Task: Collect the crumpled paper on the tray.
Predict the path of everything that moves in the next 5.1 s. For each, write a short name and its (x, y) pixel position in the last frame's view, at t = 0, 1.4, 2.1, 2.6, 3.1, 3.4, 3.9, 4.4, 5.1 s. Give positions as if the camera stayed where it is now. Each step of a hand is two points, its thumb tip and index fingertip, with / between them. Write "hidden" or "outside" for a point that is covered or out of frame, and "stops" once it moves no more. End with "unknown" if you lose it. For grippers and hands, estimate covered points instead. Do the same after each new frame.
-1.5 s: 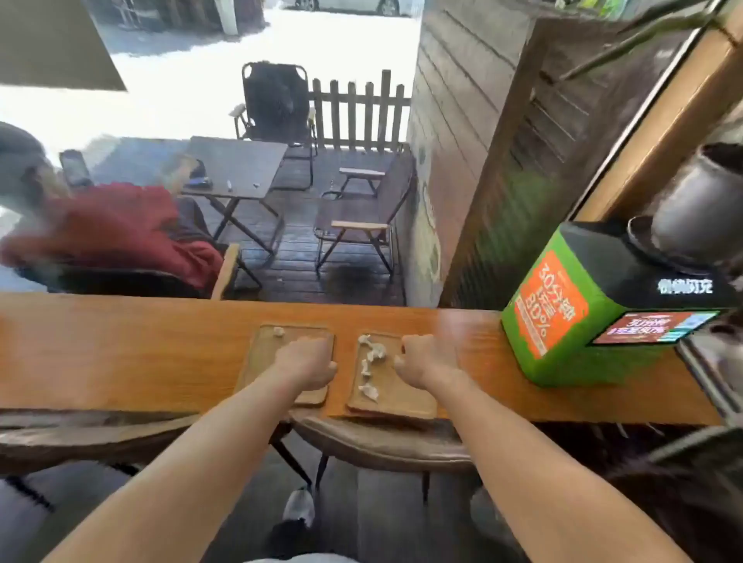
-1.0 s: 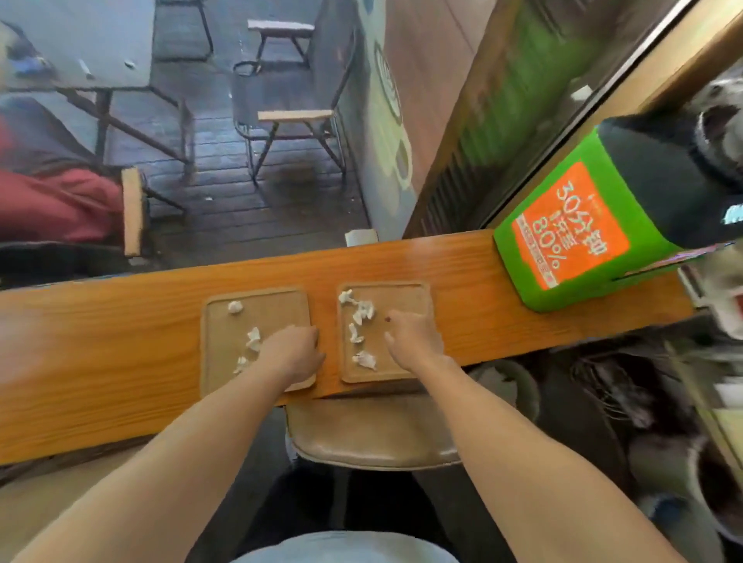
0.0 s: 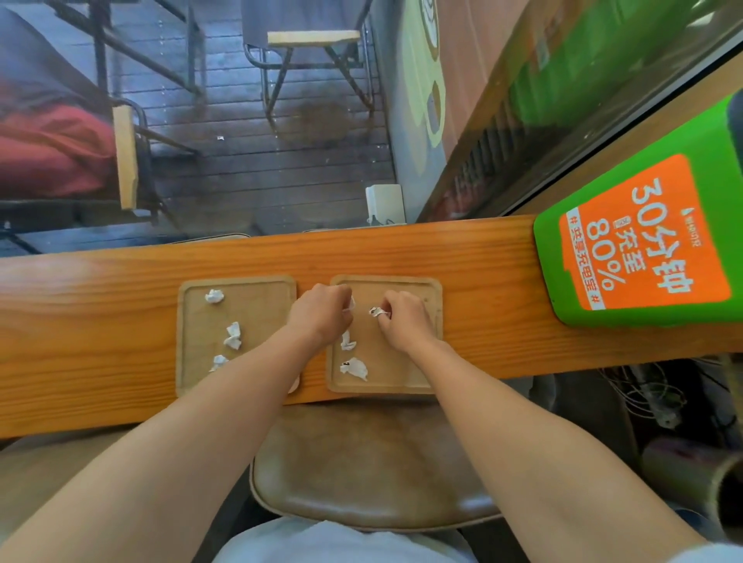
crumpled white paper: hidden (338, 294) (353, 299) hidden hidden hidden hidden hidden hidden
crumpled white paper: (354, 368) (354, 368) (354, 368) (354, 368) (354, 368) (353, 366) (348, 365) (372, 348) hidden
left hand: (347, 309)/(346, 308) (350, 342)/(342, 320) (328, 333)/(321, 336) (277, 372)/(284, 383) (223, 370)/(219, 385) (211, 382)/(213, 351) (215, 373)/(216, 352) (209, 371)/(208, 377) (185, 344)/(190, 356)
right hand: (379, 311)/(383, 313) (351, 305)/(343, 287) (352, 300)/(359, 320) (381, 330)/(378, 339) (375, 358)/(370, 355) (349, 373)/(353, 361) (349, 366)/(353, 367) (370, 357)/(375, 354) (280, 330)/(291, 347)

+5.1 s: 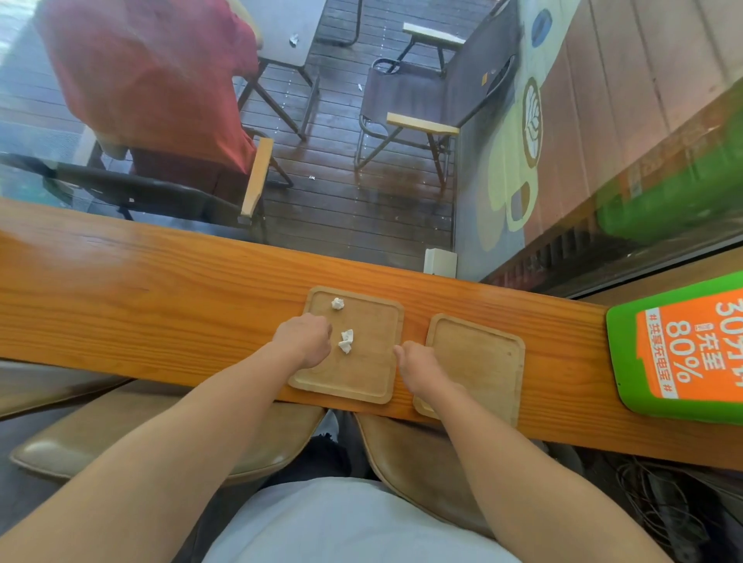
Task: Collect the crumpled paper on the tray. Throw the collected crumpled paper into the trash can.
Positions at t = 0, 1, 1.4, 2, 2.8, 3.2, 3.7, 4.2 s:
crumpled white paper: (346, 341) (361, 359) hidden hidden hidden hidden hidden hidden
left hand: (318, 335)/(318, 346) (333, 317)/(324, 316) (364, 361)/(369, 355) outside outside outside/(613, 542) (585, 511)/(584, 507) (537, 476)/(544, 462)
right hand: (397, 344)/(397, 362) (357, 354)/(361, 358) (417, 406)/(412, 406) outside outside outside (600, 562)/(600, 550) (541, 489)/(550, 478)

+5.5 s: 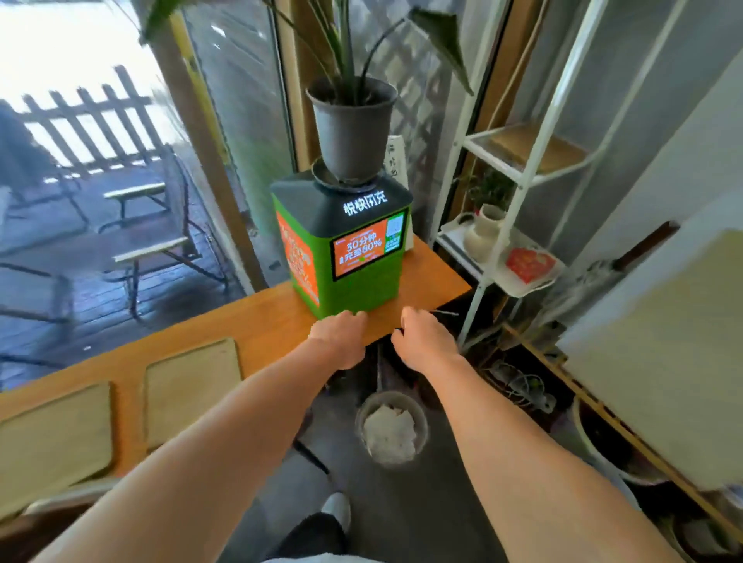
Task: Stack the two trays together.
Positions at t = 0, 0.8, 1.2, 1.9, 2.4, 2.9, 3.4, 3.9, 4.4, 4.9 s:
wooden tray with a small dark spot: (192, 389) (192, 389) (192, 389) (192, 389) (192, 389) (195, 390) (147, 406) (41, 436) (54, 445) (45, 448)
left hand: (354, 340)/(357, 324) (120, 427)/(118, 423) (69, 436)/(64, 441) (128, 409)/(127, 411) (142, 419)/(135, 429) (140, 402)/(141, 431) (91, 414)/(97, 428) outside outside outside
right hand: (396, 326)/(404, 326) (202, 395)/(211, 393) (176, 418)/(181, 419) (223, 378)/(232, 373) (217, 395)/(239, 382) (219, 363)/(247, 366) (166, 387)/(198, 393) (64, 424)/(108, 421) (68, 435)/(116, 426) (63, 437)/(105, 428)

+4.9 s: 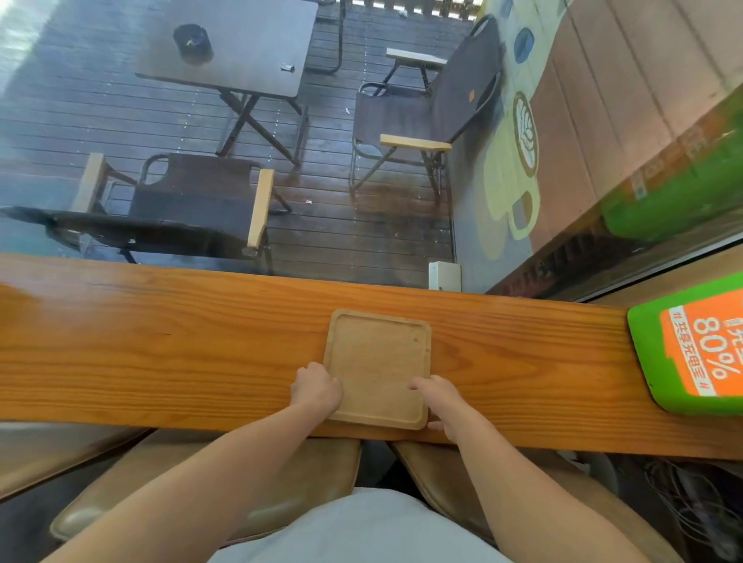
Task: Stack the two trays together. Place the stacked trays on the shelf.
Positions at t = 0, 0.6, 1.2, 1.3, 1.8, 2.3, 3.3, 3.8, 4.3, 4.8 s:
wooden tray with a small dark spot: (376, 368) (377, 366) (385, 371) (393, 364) (560, 420) outside outside outside outside outside
plain wooden tray: hidden (374, 422) (372, 431) (380, 423) (505, 458) outside outside hidden hidden hidden
left hand: (333, 377)/(316, 375) (333, 362)/(328, 373) (343, 346)/(325, 359) (352, 340)/(333, 350) (540, 366)/(494, 361) outside outside outside outside outside
right hand: (409, 382)/(422, 379) (412, 376)/(423, 381) (425, 384)/(424, 395) (435, 379)/(431, 387) (608, 460)/(578, 444) outside outside outside outside outside

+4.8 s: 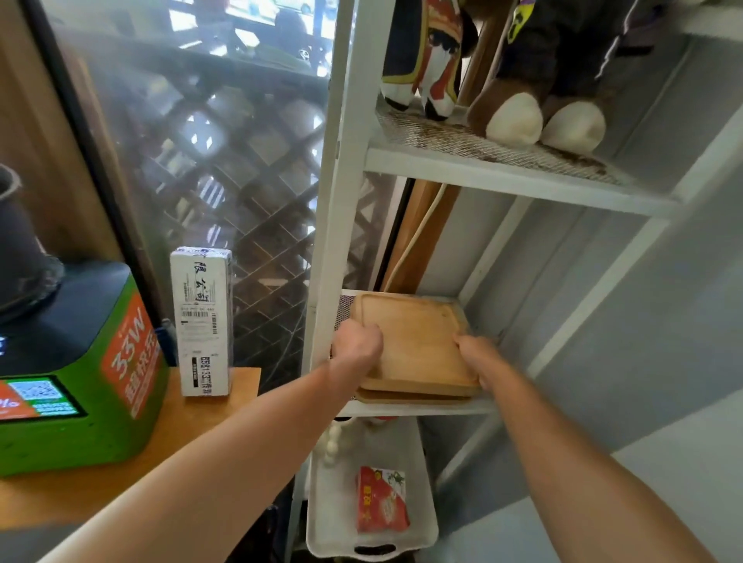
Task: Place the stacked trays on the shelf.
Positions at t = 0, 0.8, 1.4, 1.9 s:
wooden tray with a small dark spot: (414, 344) (410, 345) (405, 346) (378, 357)
left hand: (369, 324)/(366, 335) (365, 331)/(356, 339) (380, 358)/(355, 342) (338, 461)/(336, 436)
right hand: (453, 332)/(464, 343) (459, 342)/(469, 347) (448, 370)/(467, 363) (395, 489)/(405, 504)

